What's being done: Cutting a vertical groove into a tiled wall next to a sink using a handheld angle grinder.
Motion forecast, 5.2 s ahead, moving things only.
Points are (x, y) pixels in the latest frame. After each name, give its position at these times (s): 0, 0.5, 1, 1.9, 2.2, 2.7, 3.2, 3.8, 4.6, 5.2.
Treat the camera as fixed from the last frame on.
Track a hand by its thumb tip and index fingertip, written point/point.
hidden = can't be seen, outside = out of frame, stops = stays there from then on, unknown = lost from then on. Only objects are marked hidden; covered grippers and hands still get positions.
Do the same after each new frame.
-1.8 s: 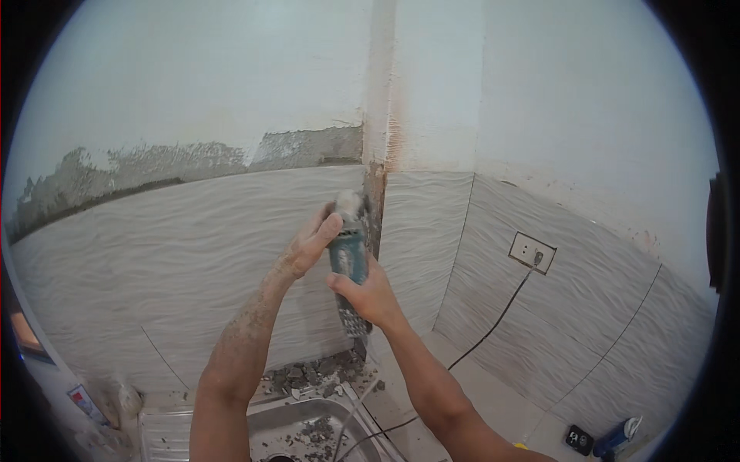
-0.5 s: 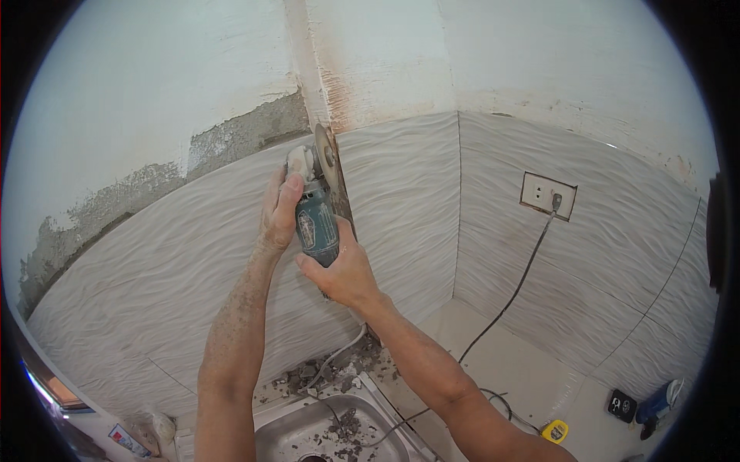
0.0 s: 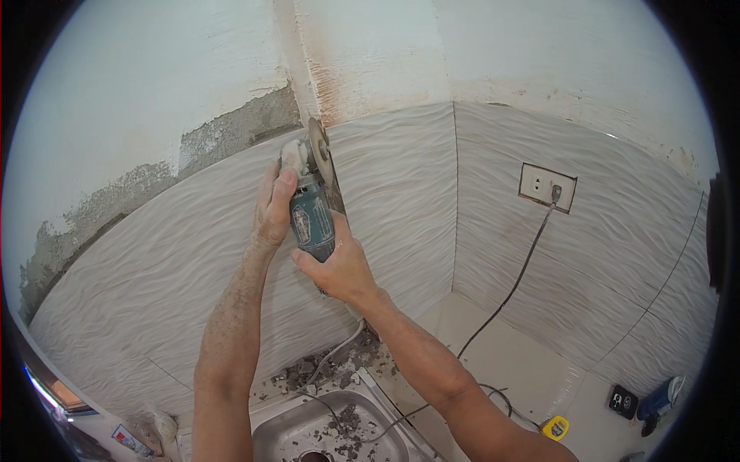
teal corded angle grinder: (309, 204) (305, 206) (311, 243) (323, 257) stops
left hand: (289, 169)/(295, 154) (285, 171)/(291, 157) (290, 213)/(295, 194) (303, 224)/(300, 203) (302, 225)/(304, 205) (298, 225)/(296, 206) (299, 224)/(296, 205) (301, 222)/(297, 203) stops
right hand: (301, 252)/(326, 211) (297, 255)/(322, 216) (303, 289)/(326, 248) (318, 293)/(337, 259) stops

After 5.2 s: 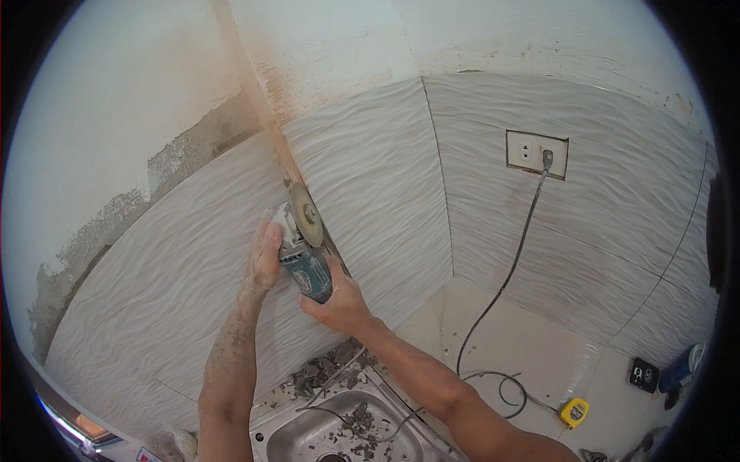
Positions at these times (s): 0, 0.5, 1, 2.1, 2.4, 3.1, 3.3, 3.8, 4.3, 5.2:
teal corded angle grinder: (303, 256) (301, 254) (301, 251) (305, 271) stops
left hand: (274, 223)/(273, 206) (271, 220)/(274, 205) (270, 214)/(276, 201) (275, 239)/(280, 222) (277, 241)/(277, 224) (279, 241)/(277, 224) (278, 241)/(276, 223) (279, 240)/(278, 224) (278, 239)/(276, 224) (276, 235)/(277, 221)
right hand: (305, 295)/(323, 258) (304, 294)/(320, 255) (302, 290)/(321, 250) (307, 308)/(326, 268) stops

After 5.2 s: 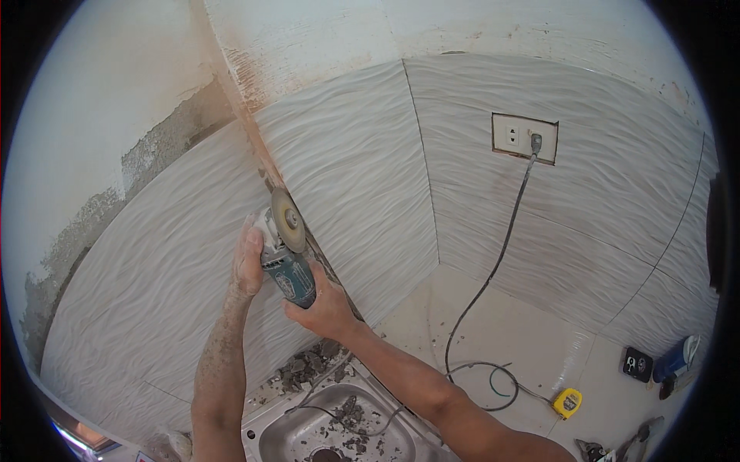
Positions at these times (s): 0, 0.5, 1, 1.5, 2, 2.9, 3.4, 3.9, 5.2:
teal corded angle grinder: (287, 263) (286, 260) (286, 258) (292, 285) (296, 283) stops
left hand: (253, 227)/(254, 213) (254, 223)/(261, 209) (253, 222)/(258, 211) (259, 254)/(266, 235) (263, 251)/(269, 234) (267, 248)/(277, 233) stops
right hand: (288, 303)/(310, 260) (288, 300)/(309, 262) (289, 298)/(308, 260) (296, 319)/(311, 284) (295, 317)/(315, 278) stops

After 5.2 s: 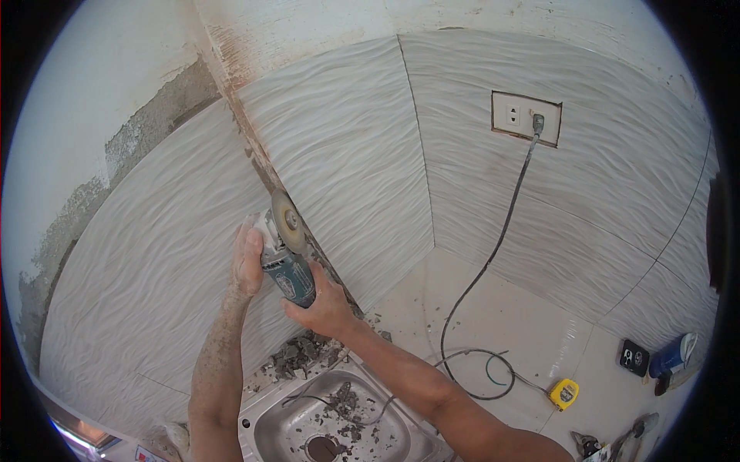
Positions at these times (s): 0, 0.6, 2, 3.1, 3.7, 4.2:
teal corded angle grinder: (287, 263) (286, 262) (288, 292) (301, 285) stops
left hand: (253, 229)/(265, 214) (255, 228)/(266, 214) (253, 264)/(261, 245) (275, 257)/(279, 237) (278, 254)/(281, 236) (276, 253)/(275, 236)
right hand: (287, 301)/(306, 261) (287, 301)/(305, 263) (290, 329)/(306, 288) (300, 317)/(317, 281) stops

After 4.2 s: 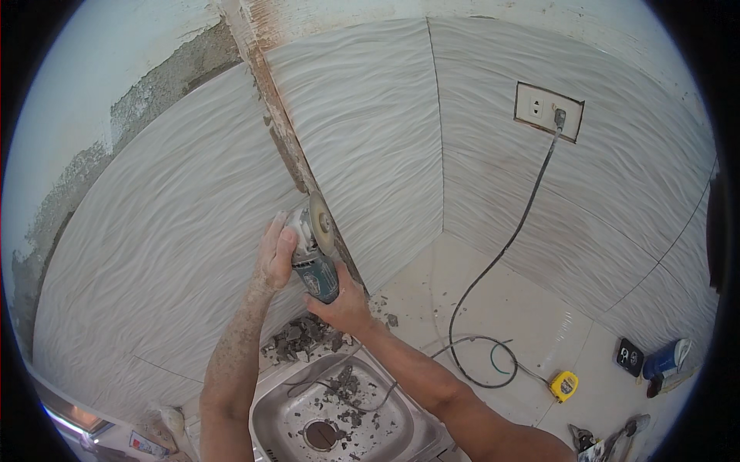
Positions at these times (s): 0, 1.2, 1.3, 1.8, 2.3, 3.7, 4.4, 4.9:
teal corded angle grinder: (313, 261) (310, 261) (311, 260) (310, 260) (309, 258) (308, 252) (308, 270) (250, 383)
left hand: (286, 229)/(284, 212) (286, 227)/(283, 212) (286, 227)/(283, 211) (286, 225)/(287, 210) (284, 223)/(287, 209) (283, 214)/(289, 204) (280, 237)/(289, 226) (285, 398)/(281, 369)

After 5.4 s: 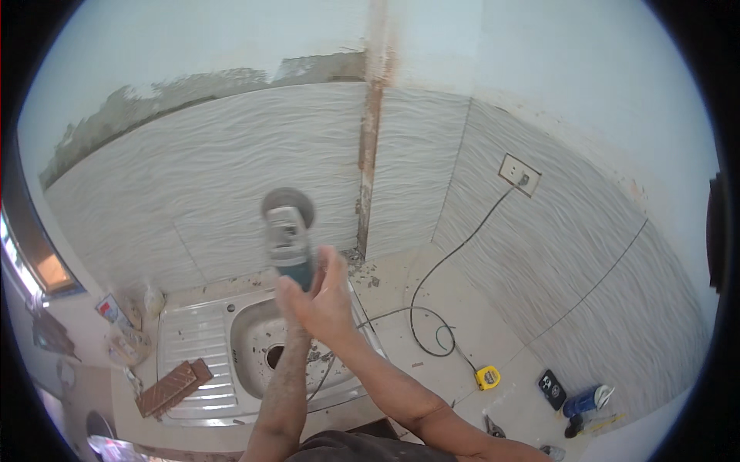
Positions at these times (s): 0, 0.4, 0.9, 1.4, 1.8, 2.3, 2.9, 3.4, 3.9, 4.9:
teal corded angle grinder: (290, 252) (404, 261) (407, 285) (390, 288) stops
left hand: (317, 276)/(315, 270) (404, 299)/(381, 279) (413, 318)/(401, 306) (398, 316)/(385, 309) stops
right hand: (311, 282)/(343, 253) (385, 269)/(420, 261) (411, 269)/(415, 264) (393, 268)/(394, 271) (394, 271)/(395, 275) (394, 274)/(398, 279) stops

